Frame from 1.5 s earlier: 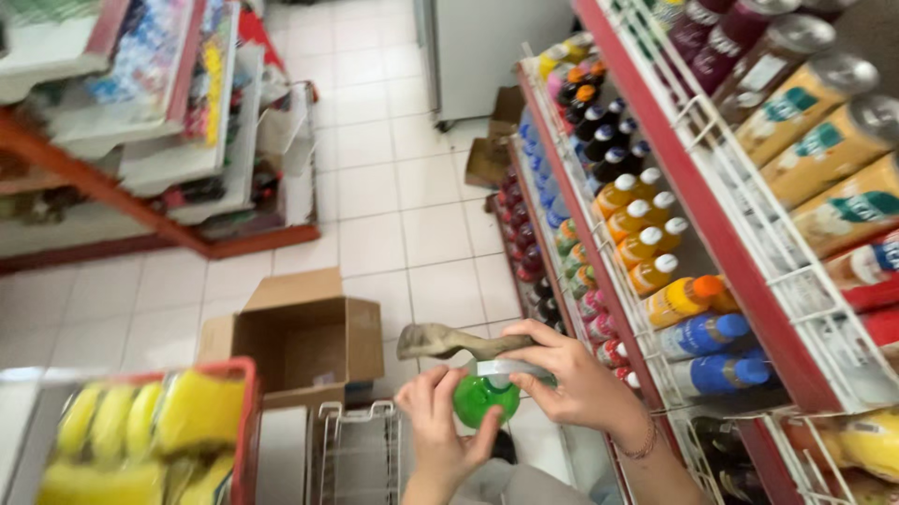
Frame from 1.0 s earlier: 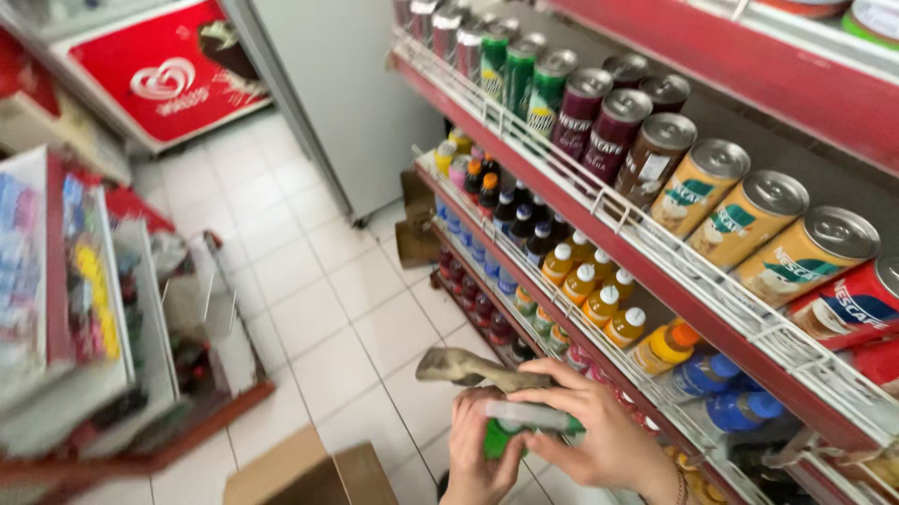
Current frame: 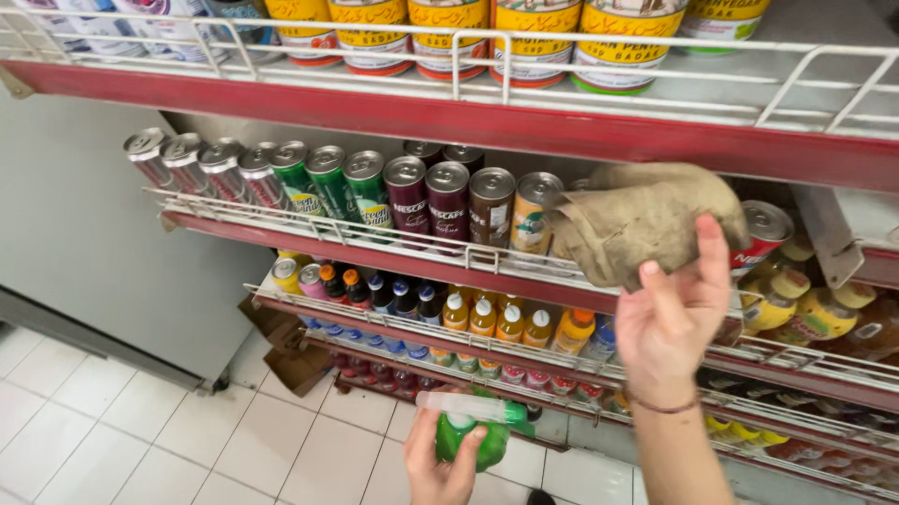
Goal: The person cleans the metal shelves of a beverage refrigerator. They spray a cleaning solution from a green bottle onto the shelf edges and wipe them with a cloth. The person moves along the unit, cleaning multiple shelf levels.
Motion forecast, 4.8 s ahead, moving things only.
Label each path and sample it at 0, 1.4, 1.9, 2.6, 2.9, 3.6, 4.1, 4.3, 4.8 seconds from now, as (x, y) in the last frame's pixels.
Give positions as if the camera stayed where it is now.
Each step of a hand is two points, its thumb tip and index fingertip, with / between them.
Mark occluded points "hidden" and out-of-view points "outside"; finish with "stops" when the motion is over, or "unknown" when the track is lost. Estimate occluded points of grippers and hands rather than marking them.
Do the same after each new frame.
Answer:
green spray bottle: (471, 435) (438, 386) (400, 389) (379, 338) (418, 357) (684, 415) (607, 369) (521, 347) (298, 298)
olive-brown cleaning cloth: (649, 224) (601, 249) (591, 235) (570, 228) stops
left hand: (478, 426)/(456, 396) (441, 380)/(423, 344) (404, 381)/(401, 347) (391, 327)/(348, 282) (445, 319)/(468, 216) (866, 324)/(812, 316) (657, 264)/(654, 262) (527, 243)/(531, 244) (237, 201)/(280, 206)
right hand: (645, 270)/(703, 215) (617, 278)/(605, 266) (598, 263)/(603, 252) (365, 390)/(440, 315) (447, 425)/(459, 304) (646, 437)/(742, 374) (573, 413)/(628, 317) (500, 397)/(535, 298) (311, 352)/(338, 263)

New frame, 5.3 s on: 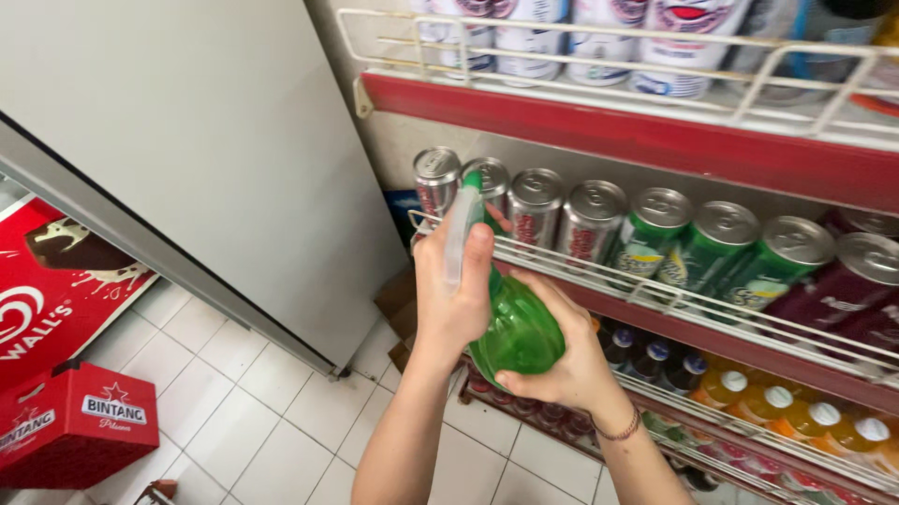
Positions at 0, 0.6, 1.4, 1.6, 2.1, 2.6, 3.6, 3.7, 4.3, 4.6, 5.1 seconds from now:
green spray bottle: (511, 320) (419, 360) (519, 410) (569, 434) (712, 504) outside outside outside (584, 480) (482, 398) (464, 218)
left hand: (487, 224)/(504, 223) (385, 279)/(411, 280) (524, 335)/(526, 336) (583, 356)/(581, 356) (751, 418)/(740, 414) outside outside outside (567, 413)/(570, 410) (463, 342)/(470, 331) (472, 86)/(447, 69)
right hand: (501, 377)/(516, 274) (415, 406)/(426, 322) (508, 451)/(537, 380) (552, 472)/(582, 399) outside/(721, 459) outside outside outside outside/(582, 448) (478, 454)/(483, 374) (464, 304)/(500, 166)

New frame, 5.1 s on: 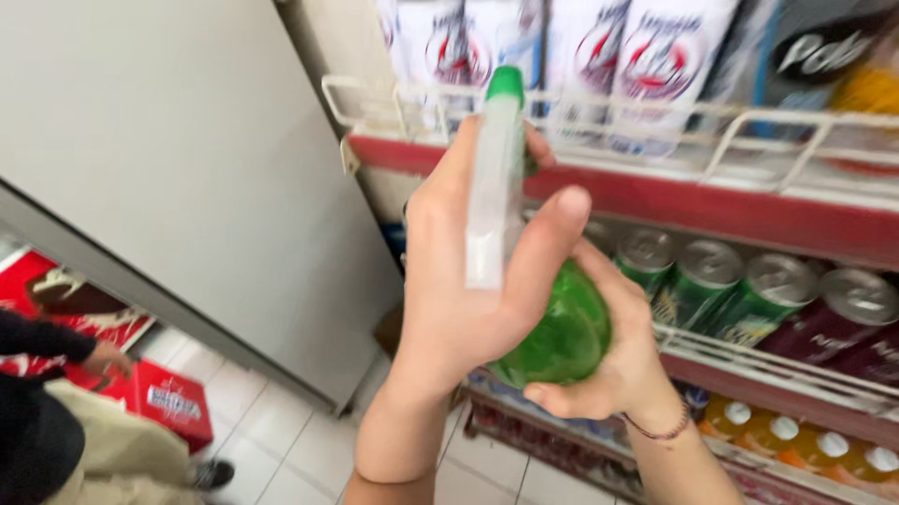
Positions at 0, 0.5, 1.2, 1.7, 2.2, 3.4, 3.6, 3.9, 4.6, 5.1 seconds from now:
green spray bottle: (545, 309) outside hidden hidden hidden (468, 141) (387, 140) (312, 203) (382, 376) (443, 331)
right hand: (536, 389)/(560, 237) (880, 382)/outside unknown

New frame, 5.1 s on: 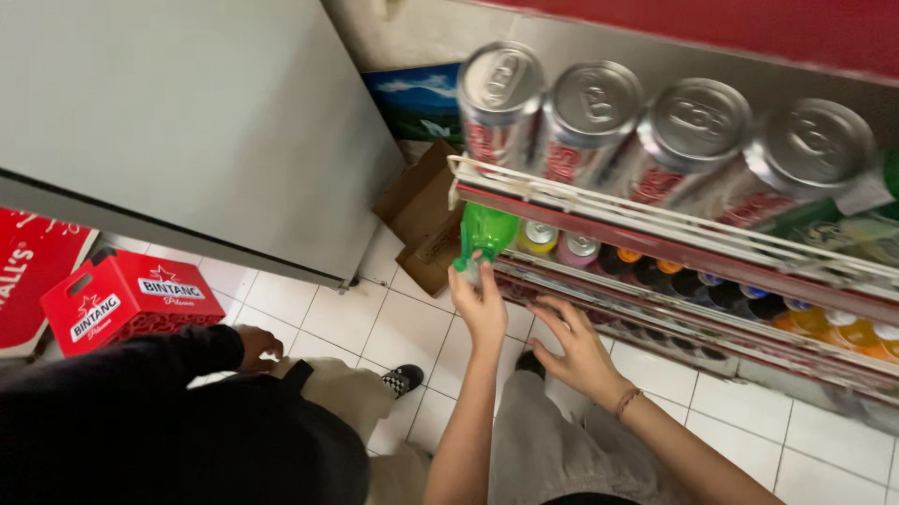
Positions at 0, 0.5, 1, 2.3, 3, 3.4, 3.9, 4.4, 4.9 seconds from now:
left hand: (484, 264)/(479, 255) (524, 246)/(507, 237) (522, 242)/(506, 230) (686, 385)/(656, 359) outside outside unknown
right hand: (532, 343)/(530, 305) (588, 347)/(583, 317) (590, 341)/(583, 316) (717, 359)/(727, 345) outside outside outside unknown

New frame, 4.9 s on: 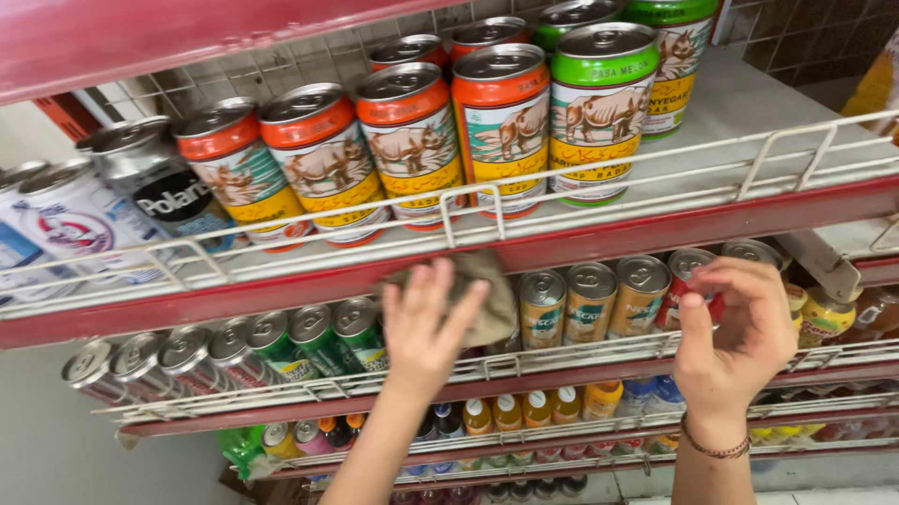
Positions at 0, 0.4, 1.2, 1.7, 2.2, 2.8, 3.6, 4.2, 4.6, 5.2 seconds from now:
olive-brown cleaning cloth: (461, 297) (637, 272) (581, 270) (157, 340) (203, 320) (81, 328) outside outside (154, 315) (431, 265)
left hand: (468, 303)/(480, 277) (654, 281)/(676, 240) (584, 280)/(607, 240) (178, 352)/(106, 324) (208, 326)/(198, 297) (106, 344)/(20, 311) outside outside (167, 327)/(166, 291) (459, 284)/(474, 236)
right hand: (689, 285)/(706, 277) (791, 290)/(808, 280) (685, 312)/(695, 305) (406, 335)/(411, 328) (275, 349)/(294, 344) (260, 334)/(279, 311) (116, 312)/(154, 250) (88, 331)/(126, 259) (135, 386)/(178, 307) (536, 382)/(555, 324)

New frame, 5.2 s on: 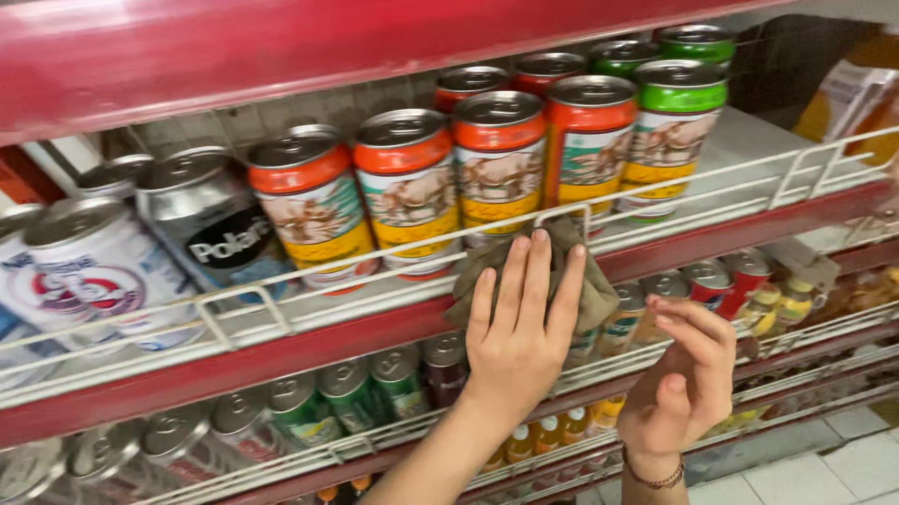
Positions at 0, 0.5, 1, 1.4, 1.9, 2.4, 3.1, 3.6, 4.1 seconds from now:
olive-brown cleaning cloth: (534, 278) (799, 213) (850, 206) (599, 299) (706, 224) (859, 194) (727, 249) (806, 260) outside
clear plastic shelf-edge strip: (421, 320) (421, 320) (421, 320) (421, 320) (421, 320) (421, 320) (421, 320) (451, 319) (477, 319)
left hand: (558, 295)/(575, 245) (833, 230)/(856, 182) (872, 253)/(897, 214) (613, 315)/(634, 280) (692, 257)/(726, 204) outside (737, 261)/(774, 219) (828, 279)/(851, 228) outside
right hand: (683, 374)/(664, 320) outside outside (832, 267)/(861, 235) (846, 230)/(893, 185) outside (832, 228)/(856, 212) (841, 233)/(870, 238) outside

